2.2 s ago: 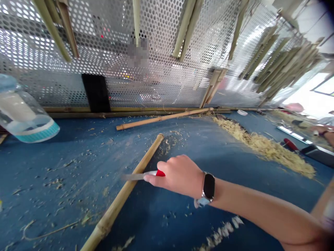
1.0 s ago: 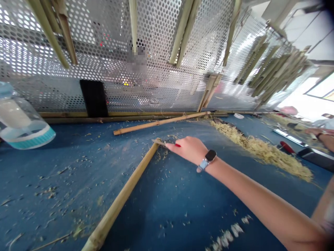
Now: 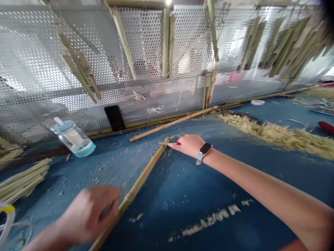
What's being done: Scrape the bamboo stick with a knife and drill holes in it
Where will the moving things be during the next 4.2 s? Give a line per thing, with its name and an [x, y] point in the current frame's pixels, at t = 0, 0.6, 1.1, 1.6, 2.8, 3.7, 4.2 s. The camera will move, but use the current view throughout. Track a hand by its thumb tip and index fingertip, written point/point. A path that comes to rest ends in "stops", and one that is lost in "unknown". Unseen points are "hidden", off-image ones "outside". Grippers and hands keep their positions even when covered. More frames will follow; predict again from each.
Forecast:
red-handled knife: [172, 144] [169, 147] [167, 151] [162, 157] [181, 134] [165, 167] [165, 170]
yellow-green bamboo stick: [133, 193] [133, 193] [133, 193] [133, 193] [124, 194] [144, 181] [144, 181]
left hand: [118, 203]/[111, 211] [122, 117]/[114, 116] [119, 122]/[116, 121] [112, 119]/[111, 120] [110, 223]/[102, 229] unknown
right hand: [170, 142]/[185, 149] [166, 147]/[180, 151] [164, 151]/[180, 157] [160, 156]/[178, 163] [178, 133]/[191, 142] [163, 166]/[183, 172] [165, 166]/[185, 173]

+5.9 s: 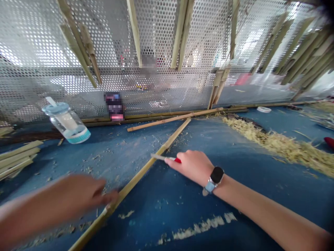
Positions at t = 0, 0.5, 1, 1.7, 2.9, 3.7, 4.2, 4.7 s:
red-handled knife: [168, 159] [164, 165] [165, 160] [178, 147] [184, 135] [177, 146] [184, 136] [189, 138]
yellow-green bamboo stick: [138, 177] [148, 170] [156, 157] [152, 157] [151, 152] [152, 156] [154, 156] [155, 158]
left hand: [116, 195]/[97, 201] [116, 204]/[113, 205] [128, 186]/[123, 186] [134, 180]/[130, 180] [133, 182]/[127, 184] [132, 183]/[128, 184] [131, 186]/[129, 184] [127, 187]/[127, 185]
right hand: [166, 159]/[185, 170] [161, 163]/[182, 174] [164, 159]/[183, 166] [170, 152]/[187, 162] [176, 140]/[189, 151] [174, 146]/[191, 157] [180, 139]/[195, 149] [184, 137]/[199, 149]

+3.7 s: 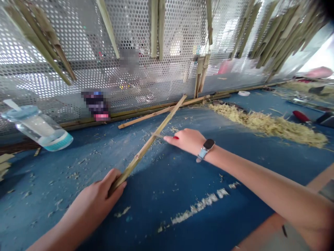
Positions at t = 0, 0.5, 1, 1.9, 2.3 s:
red-handled knife: [167, 137] [173, 127] [178, 129] [171, 135] [167, 136]
right hand: [163, 138]/[181, 147] [169, 130]/[185, 138] [173, 128]/[189, 138] [166, 137]/[183, 143] [166, 137]/[182, 143]

